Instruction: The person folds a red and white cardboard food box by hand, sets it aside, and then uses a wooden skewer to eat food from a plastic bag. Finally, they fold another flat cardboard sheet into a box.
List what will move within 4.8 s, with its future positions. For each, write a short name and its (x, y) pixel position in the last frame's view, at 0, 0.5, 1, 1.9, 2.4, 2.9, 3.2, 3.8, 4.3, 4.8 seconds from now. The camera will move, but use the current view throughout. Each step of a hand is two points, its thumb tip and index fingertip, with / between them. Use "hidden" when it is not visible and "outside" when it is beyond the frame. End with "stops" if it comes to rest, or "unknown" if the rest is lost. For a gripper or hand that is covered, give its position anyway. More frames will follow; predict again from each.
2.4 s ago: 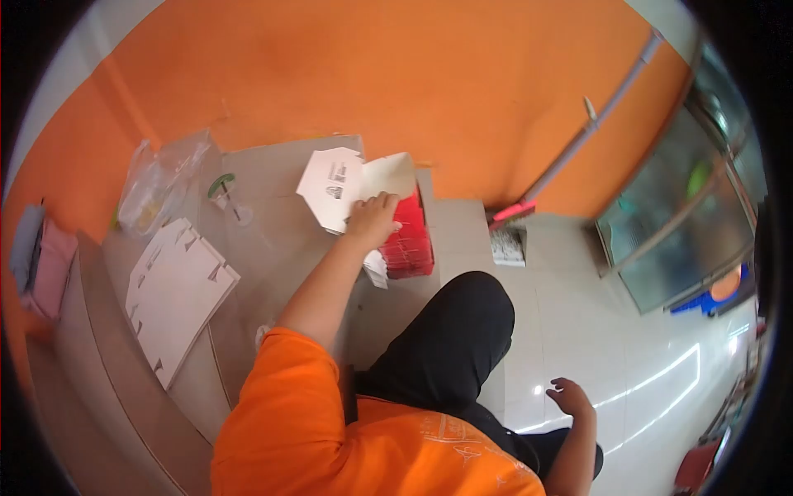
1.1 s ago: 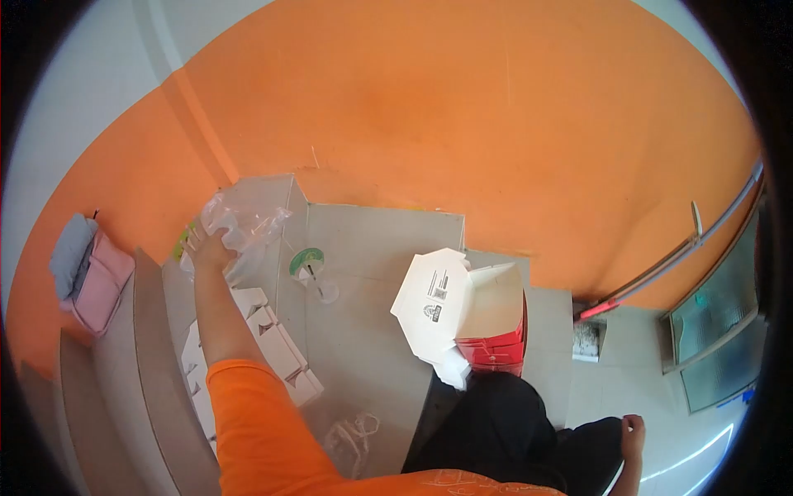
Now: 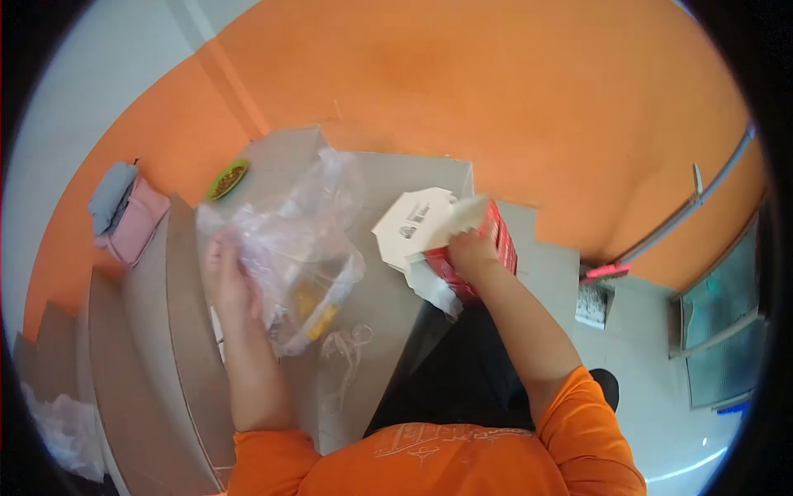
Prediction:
nested red and white food boxes: (452, 236) (486, 231) (482, 228) (477, 213) (463, 223) stops
clear plastic bag with food container: (301, 267) (349, 247) (355, 218) (343, 242) (343, 230) (341, 229) (342, 229) (353, 238) stops
wooden skewer: hidden hidden hidden hidden hidden hidden hidden (365, 233) (356, 249) (353, 250)
left hand: (235, 233)/(233, 224) (315, 210)/(313, 201) (311, 194)/(311, 189) (311, 251)/(309, 228) (324, 251)/(323, 216) (323, 257)/(313, 241) (319, 253)/(305, 245) (336, 276)/(334, 282) (335, 286)/(332, 284) (328, 282)/(325, 279)
right hand: (449, 264)/(452, 242) (498, 279)/(505, 264) (490, 271)/(497, 257) (480, 249)/(487, 237) (446, 247)/(450, 226) (379, 243)/(384, 239) (367, 261)/(364, 256) (373, 238)/(374, 231) (364, 263)/(368, 253) (365, 264)/(365, 258)

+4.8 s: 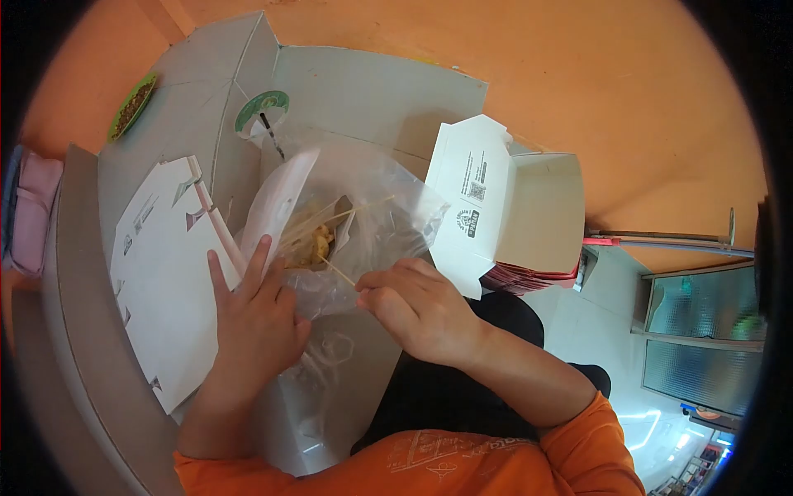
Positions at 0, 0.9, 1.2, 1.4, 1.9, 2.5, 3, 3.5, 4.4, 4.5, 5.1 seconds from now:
nested red and white food boxes: (514, 208) (514, 208) (514, 208) (514, 208) (514, 208) (514, 208) (514, 208) (514, 208) (570, 208) (609, 210) (568, 245)
clear plastic bag with food container: (330, 226) (335, 200) (332, 198) (323, 211) (319, 220) (321, 221) (326, 220) (324, 215) (325, 226) stops
wooden skewer: (343, 275) hidden hidden hidden (423, 252) (636, 417) (425, 218) (311, 280) hidden hidden hidden
left hand: (291, 313)/(286, 306) (295, 316)/(288, 308) (293, 314)/(286, 302) (291, 311)/(282, 298) (284, 311)/(275, 295) (293, 313)/(280, 292) (289, 306)/(277, 289) (290, 304)/(278, 282) (518, 323)/(536, 294) (520, 295)/(536, 267) (528, 299)/(533, 282)
right hand: (370, 306)/(373, 300) (302, 272)/(300, 258) (294, 269)/(286, 253) (321, 244)/(324, 232) (570, 221)/(567, 215) (714, 252)/(709, 254) (524, 199)/(519, 200) (348, 323)/(333, 310) (589, 281)/(597, 270) (606, 279)/(620, 265) (587, 285)/(598, 259)

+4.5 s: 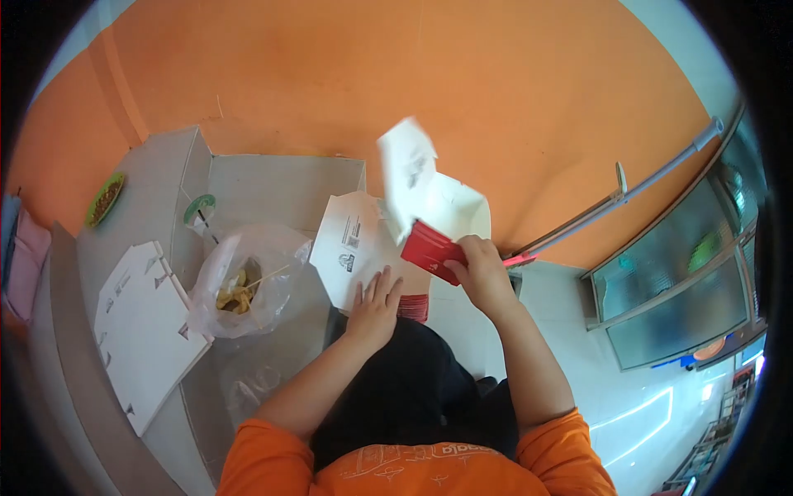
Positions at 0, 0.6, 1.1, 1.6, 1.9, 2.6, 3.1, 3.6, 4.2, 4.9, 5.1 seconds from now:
nested red and white food boxes: (434, 217) (402, 253) (378, 235) (376, 235) (374, 234) (379, 236) (380, 238) (378, 234) (395, 236) (395, 245) (388, 241)
left hand: (394, 308)/(398, 281) (408, 312)/(408, 297) (408, 316)/(409, 295) (407, 320)/(406, 295) (408, 319)/(404, 296) (404, 320)/(407, 302) (408, 320)/(401, 296) (398, 318)/(393, 298) (375, 311)/(378, 304) stops
right hand: (448, 267)/(455, 252) (422, 275)/(425, 253) (405, 284)/(404, 270) (405, 286)/(406, 274) (405, 285)/(405, 271) (405, 284)/(403, 267) (407, 291)/(403, 274) (379, 291)/(366, 281) (383, 293)/(378, 280) (383, 303)/(381, 294) (390, 298)/(385, 282)

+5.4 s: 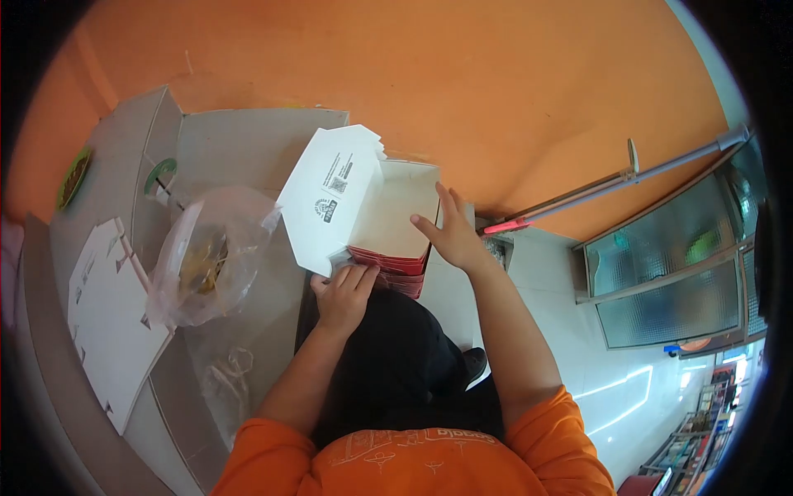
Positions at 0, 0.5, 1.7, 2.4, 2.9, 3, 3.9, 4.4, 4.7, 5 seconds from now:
nested red and white food boxes: (369, 208) (363, 213) (343, 209) (347, 199) stops
flat red and white cardboard box sheet: (114, 316) (114, 316) (114, 316) (106, 316) (106, 311) (106, 310) (81, 283) (504, 115) (606, 468) (570, 461)
left hand: (366, 280)/(373, 267) (377, 281)/(383, 272) (359, 284)/(360, 278) (171, 363)/(149, 329) (165, 363)/(149, 329) (165, 362)/(150, 328) (66, 328)/(56, 315) unknown
right hand: (417, 226)/(437, 186) (426, 231)/(435, 187) (400, 225)/(408, 206) (513, 310)/(510, 303) (513, 327)/(509, 318) (511, 329)/(507, 320) (493, 332)/(495, 322) (526, 400)/(564, 337) outside/(628, 469) outside/(590, 481)

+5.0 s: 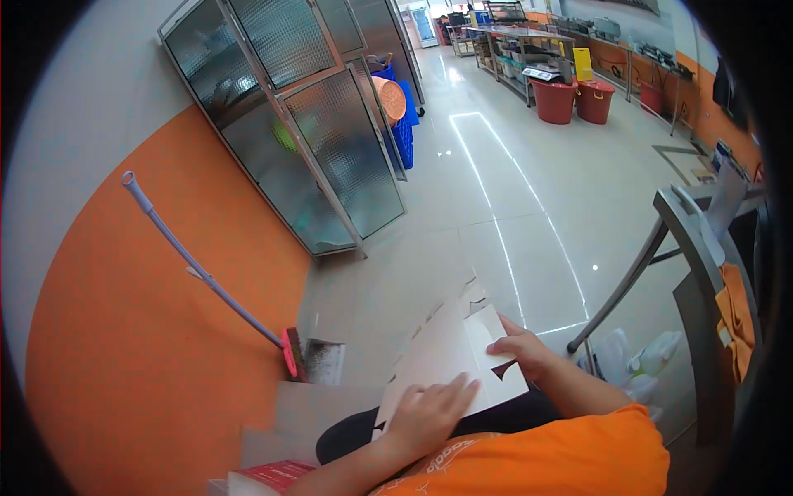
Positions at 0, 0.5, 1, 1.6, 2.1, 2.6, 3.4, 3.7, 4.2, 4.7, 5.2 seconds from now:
flat red and white cardboard box sheet: (446, 360) (397, 384) (378, 361) (344, 405) (338, 389) (323, 402) (299, 411) (308, 403) (302, 367) (320, 416) (299, 435)
left hand: (446, 409)/(466, 383) (419, 427)/(419, 407) (387, 416)/(358, 408) (348, 421)/(355, 405) (349, 443)/(322, 408) (306, 430)/(280, 406) (315, 444)/(315, 429) (319, 448)/(310, 427) (299, 468)/(304, 427) outside/(299, 463) (364, 476)/(337, 448)
right hand: (491, 351)/(479, 316) (449, 362)/(433, 341) (420, 385)/(423, 378) (353, 419)/(357, 419) (377, 455)/(348, 415) (399, 425)/(361, 415) (342, 393)/(332, 378) (357, 398)/(341, 375) (404, 336)/(378, 308) (382, 329)/(358, 314) (366, 441)/(320, 380)

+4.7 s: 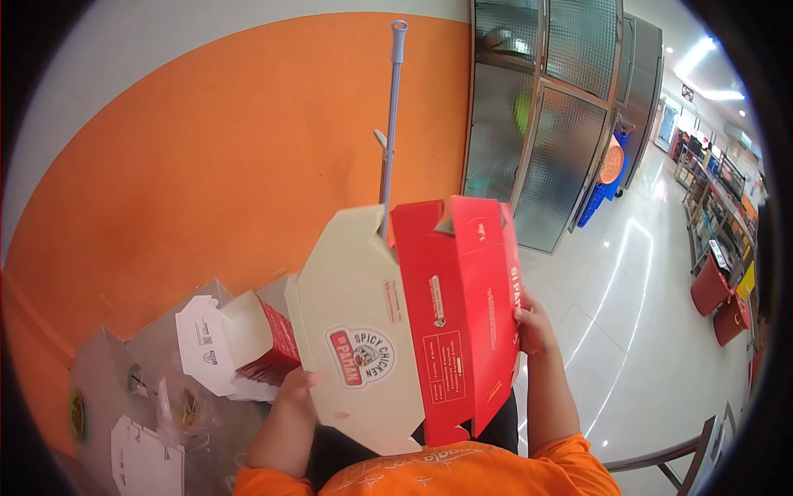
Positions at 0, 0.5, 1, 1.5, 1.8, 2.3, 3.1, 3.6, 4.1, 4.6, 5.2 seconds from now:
flat red and white cardboard box sheet: (415, 322) (378, 320) (466, 312) (483, 355) (473, 360) (469, 357) (471, 363) (482, 366) (479, 356) (472, 347) (481, 345)
left hand: (309, 378)/(345, 339) (382, 397)/(385, 358) (442, 413)/(462, 363) (467, 436)/(480, 396) (415, 387)/(409, 351) (403, 354)/(406, 345) (402, 365)/(406, 365) (402, 392)/(404, 361) (425, 421)/(447, 402) (447, 361)/(450, 334) (462, 357)/(464, 323)
right hand: (516, 308)/(502, 283) (429, 374)/(445, 297) (487, 357)/(475, 342) (531, 402)/(539, 381) (505, 429)/(513, 404) (497, 435)/(513, 400) (521, 419)/(518, 387) (517, 427)/(500, 409) (501, 412)/(497, 397) (493, 368)/(502, 365) (512, 357)/(522, 368)

